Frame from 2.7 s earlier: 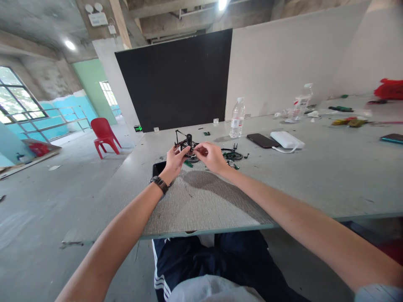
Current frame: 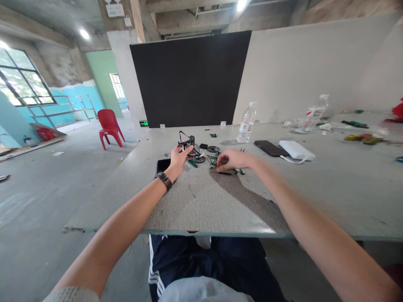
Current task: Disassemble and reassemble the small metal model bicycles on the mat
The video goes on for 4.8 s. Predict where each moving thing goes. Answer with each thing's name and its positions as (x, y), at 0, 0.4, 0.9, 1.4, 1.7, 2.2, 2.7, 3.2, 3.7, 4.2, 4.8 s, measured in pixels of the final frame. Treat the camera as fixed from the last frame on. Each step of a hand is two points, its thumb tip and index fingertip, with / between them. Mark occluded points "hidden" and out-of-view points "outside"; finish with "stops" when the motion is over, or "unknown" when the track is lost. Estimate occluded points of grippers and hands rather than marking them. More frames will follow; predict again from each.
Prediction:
right hand: (216, 172)/(219, 168) (222, 157)/(222, 159) (233, 162)/(230, 164) (233, 160)/(227, 162) (231, 159)/(225, 162) (231, 162)/(228, 164) (230, 162)/(228, 165) (227, 162)/(229, 166) (226, 162)/(229, 167) (227, 162)/(224, 164) (228, 162)/(224, 164)

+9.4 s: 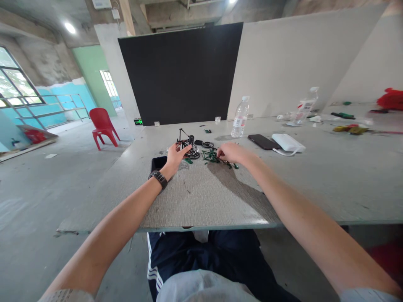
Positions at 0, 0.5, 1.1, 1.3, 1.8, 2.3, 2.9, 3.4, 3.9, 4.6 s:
left hand: (191, 145)/(188, 145) (191, 145)/(188, 145) (192, 145)/(188, 145) (192, 145)/(188, 145) (195, 147)/(192, 151) (195, 148)/(194, 151) (196, 151)/(194, 155) (196, 151)/(195, 154) (195, 151)/(195, 152) (194, 150)/(193, 150)
right hand: (223, 158)/(219, 160) (221, 159)/(218, 158) (220, 157)/(218, 159) (220, 154)/(218, 156) (203, 150)/(199, 152) (202, 152)/(200, 155) (205, 153)/(201, 156) (204, 153)/(199, 153) stops

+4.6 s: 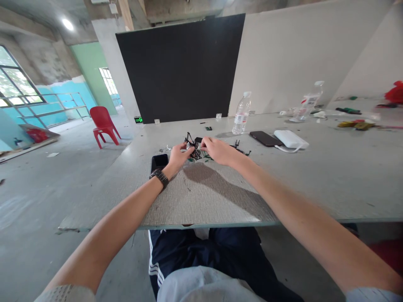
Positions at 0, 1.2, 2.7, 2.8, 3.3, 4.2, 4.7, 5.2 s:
black model bicycle: (193, 147) (190, 144) (195, 146) (196, 142) (198, 136) (191, 139) (190, 139) (186, 139)
small black screwdriver: hidden hidden hidden hidden (218, 134) (211, 139) stops
left hand: (194, 147)/(194, 147) (194, 147)/(191, 140) (194, 141)/(192, 144) (194, 140)/(193, 141) (201, 148)/(203, 154) (192, 141)/(192, 142) (193, 141)/(190, 137) (195, 145)/(190, 141)
right hand: (204, 149)/(202, 150) (207, 150)/(205, 151) (199, 148)/(202, 148) (200, 146)/(207, 145) (200, 140)/(215, 138) (194, 148)/(209, 143) (193, 148)/(208, 145) (198, 141)/(210, 144)

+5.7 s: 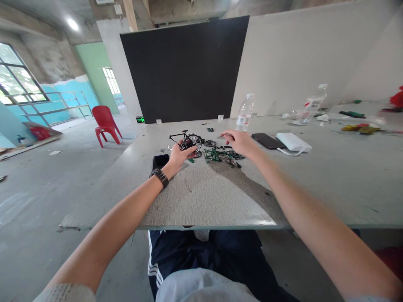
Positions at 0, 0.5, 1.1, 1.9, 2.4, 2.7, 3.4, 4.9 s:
right hand: (225, 135)/(221, 139) (225, 148)/(220, 150) (226, 150)/(220, 150) (225, 150)/(220, 151) (226, 150)/(219, 151) (229, 151)/(219, 151) (218, 147)/(217, 149) (204, 148)/(204, 151)

